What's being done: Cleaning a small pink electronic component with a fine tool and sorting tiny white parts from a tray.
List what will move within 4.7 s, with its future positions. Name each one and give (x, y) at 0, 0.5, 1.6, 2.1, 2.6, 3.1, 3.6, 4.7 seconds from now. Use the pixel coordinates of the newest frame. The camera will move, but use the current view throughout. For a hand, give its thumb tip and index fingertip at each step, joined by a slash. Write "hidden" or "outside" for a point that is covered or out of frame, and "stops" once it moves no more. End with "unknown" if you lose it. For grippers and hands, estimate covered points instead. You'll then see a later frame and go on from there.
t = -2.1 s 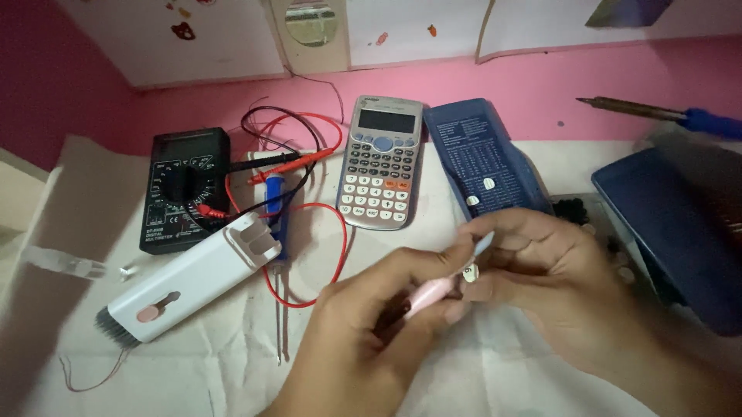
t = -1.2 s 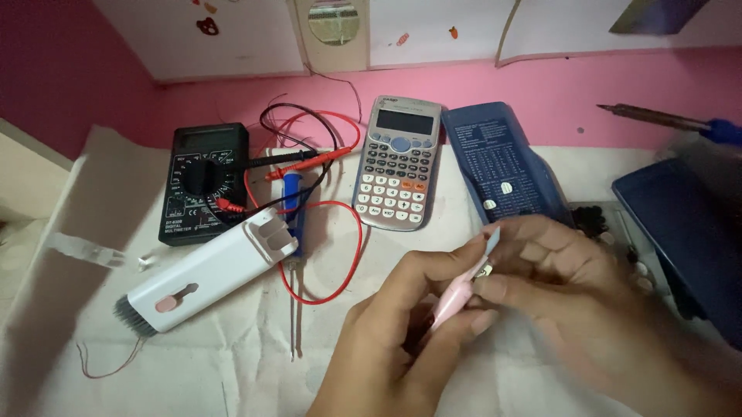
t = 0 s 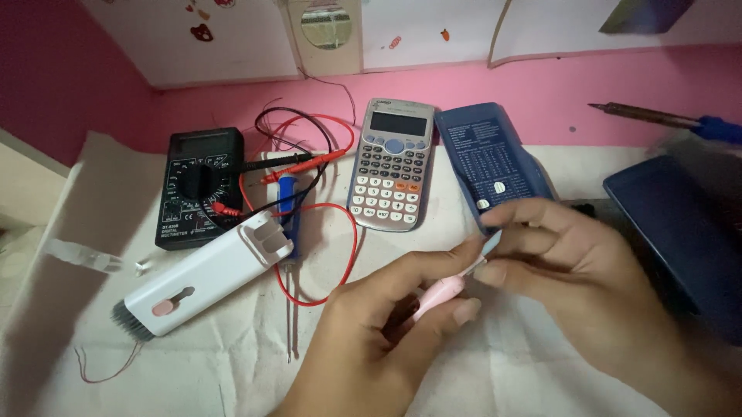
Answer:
pink cleaning pen with grey tip: (448, 287) (440, 287) (441, 302) (446, 286) (450, 292) (453, 296) (444, 285) (449, 291)
small white calculator key: (479, 269) (484, 262) hidden (488, 261) (478, 277) (476, 281) (495, 254) (484, 268)
left hand: (473, 311)/(481, 257) (464, 306)/(474, 256) (470, 306)/(465, 292) (460, 302)/(487, 241) (465, 306)/(490, 241) (469, 311)/(494, 238) (459, 300)/(479, 231) (462, 306)/(485, 237)
right hand: (483, 272)/(480, 227) (490, 259)/(511, 210) (466, 301)/(447, 285) (489, 275)/(486, 269) (482, 284)/(477, 290) (479, 291)/(472, 285) (502, 277)/(505, 259) (484, 283)/(477, 277)

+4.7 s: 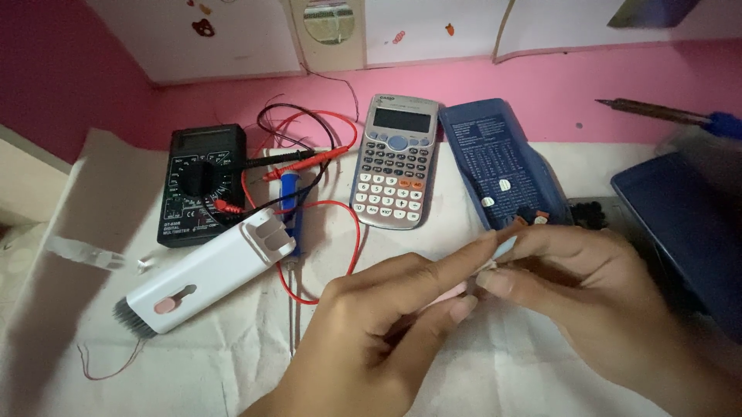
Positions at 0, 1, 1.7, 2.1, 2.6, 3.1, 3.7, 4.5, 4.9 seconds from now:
pink cleaning pen with grey tip: (454, 290) (447, 279) (456, 285) (461, 293) (467, 299) (464, 296) (469, 302) (469, 303) (433, 260)
small white calculator key: (489, 266) (501, 265) (490, 265) (496, 271) (499, 279) (501, 275) (505, 280) (504, 264) (503, 256)
left hand: (468, 304)/(492, 234) (468, 299)/(485, 232) (474, 302)/(493, 237) (477, 307)/(501, 241) (485, 318)/(505, 245) (483, 313)/(506, 243) (487, 317)/(508, 251) (489, 318)/(512, 255) (456, 281)/(464, 214)
right hand: (489, 281)/(482, 275) (505, 264)/(495, 262) (488, 282)/(478, 254) (499, 281)/(486, 266) (497, 289)/(482, 271) (500, 287)/(505, 279) (498, 290)/(503, 278) (497, 284)/(493, 277) (505, 275)/(501, 252)

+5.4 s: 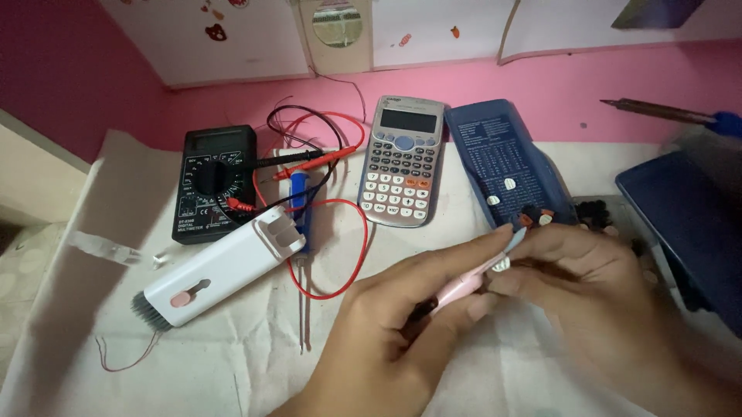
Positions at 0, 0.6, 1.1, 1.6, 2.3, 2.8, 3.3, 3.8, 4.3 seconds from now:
pink cleaning pen with grey tip: (466, 284) (427, 250) (414, 233) (414, 232) (421, 237) (421, 239) (423, 240) (424, 242) (450, 254)
small white calculator key: (501, 264) (531, 188) (499, 189) stops
small white calculator key: hidden hidden hidden hidden hidden hidden (586, 242) (553, 217) (503, 238)
left hand: (486, 303)/(508, 232) (448, 267)/(453, 205) (432, 254)/(431, 187) (432, 253)/(428, 189) (437, 256)/(435, 197) (437, 260)/(436, 198) (440, 262)/(436, 199) (444, 263)/(442, 199) (464, 272)/(479, 207)
right hand: (495, 280)/(493, 259) (527, 198)/(531, 190) (628, 155)/(618, 165) (626, 244)/(607, 233) (623, 246)/(606, 259) (619, 251)/(603, 249) (606, 238)/(604, 253) (559, 217)/(536, 215) (512, 262)/(501, 223)

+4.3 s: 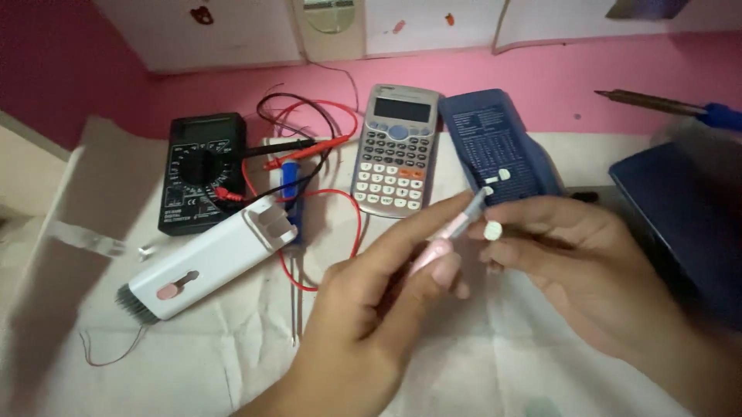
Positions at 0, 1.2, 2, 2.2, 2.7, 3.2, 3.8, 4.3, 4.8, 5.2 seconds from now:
pink cleaning pen with grey tip: (438, 247) (450, 270) (452, 277) (451, 277) (452, 280) (448, 279) (453, 271) (448, 269) (450, 273) (451, 278)
small white calculator key: (493, 231) (486, 258) stops
left hand: (452, 265)/(469, 198) (459, 288)/(481, 243) (456, 290)/(472, 263) (459, 291)/(474, 264) (462, 294)/(482, 273) (454, 286)/(472, 267) (436, 279)/(477, 247) (463, 288)/(480, 238) (459, 289)/(479, 240) (462, 295)/(484, 247)
right hand: (502, 255)/(491, 215) (488, 274)/(497, 226) (487, 273)/(494, 224) (488, 273)/(493, 224) (490, 279)/(502, 227) (484, 273)/(493, 226) (482, 277)/(498, 228) (483, 280)/(495, 223) (485, 276)/(500, 225) (486, 276)/(502, 225)

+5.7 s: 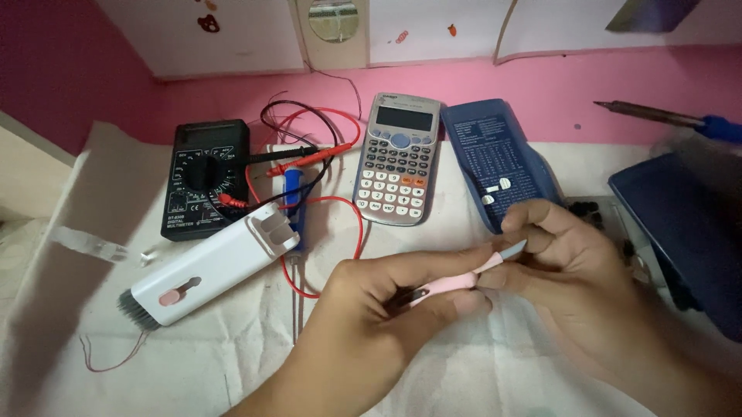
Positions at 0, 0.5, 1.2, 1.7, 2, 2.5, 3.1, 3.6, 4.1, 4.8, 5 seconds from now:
pink cleaning pen with grey tip: (457, 281) (461, 283) (458, 283) (461, 284) (460, 283) (461, 284) (462, 288) (447, 262) (456, 281) (458, 281) (442, 265)
left hand: (482, 307)/(493, 251) (476, 301)/(491, 259) (472, 298)/(489, 261) (474, 300)/(489, 264) (474, 299)/(490, 256) (476, 302)/(491, 258) (465, 302)/(488, 271) (450, 282)/(467, 244) (463, 292)/(482, 260) (432, 298)/(482, 253) (407, 304)/(447, 258)

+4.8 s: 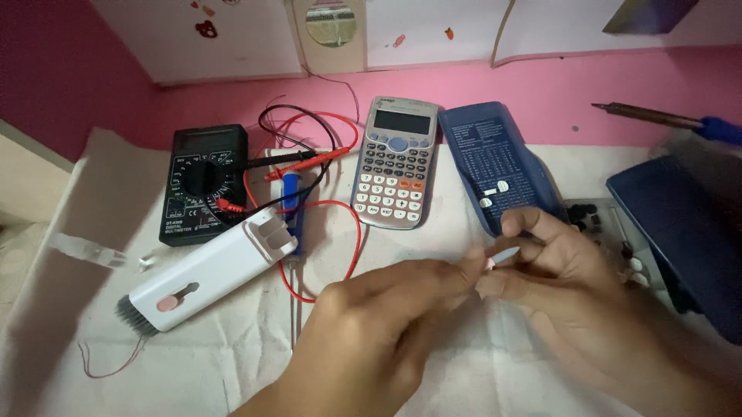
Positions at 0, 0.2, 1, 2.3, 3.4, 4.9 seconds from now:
pink cleaning pen with grey tip: (454, 287) (439, 270) (447, 281) (454, 284) (425, 258) (429, 262)
small white calculator key: (488, 266) (479, 265) (481, 267) (489, 270) (485, 266) (490, 240)
left hand: (429, 304)/(478, 259) (404, 310)/(444, 264) (461, 301)/(476, 256) (466, 307)/(481, 259) (440, 275)/(449, 228) (452, 279)/(461, 235)
right hand: (486, 282)/(505, 234) (485, 281)/(493, 229) (483, 282)/(496, 234) (489, 279)/(511, 243) (488, 283)/(500, 245) (499, 256)/(467, 232)

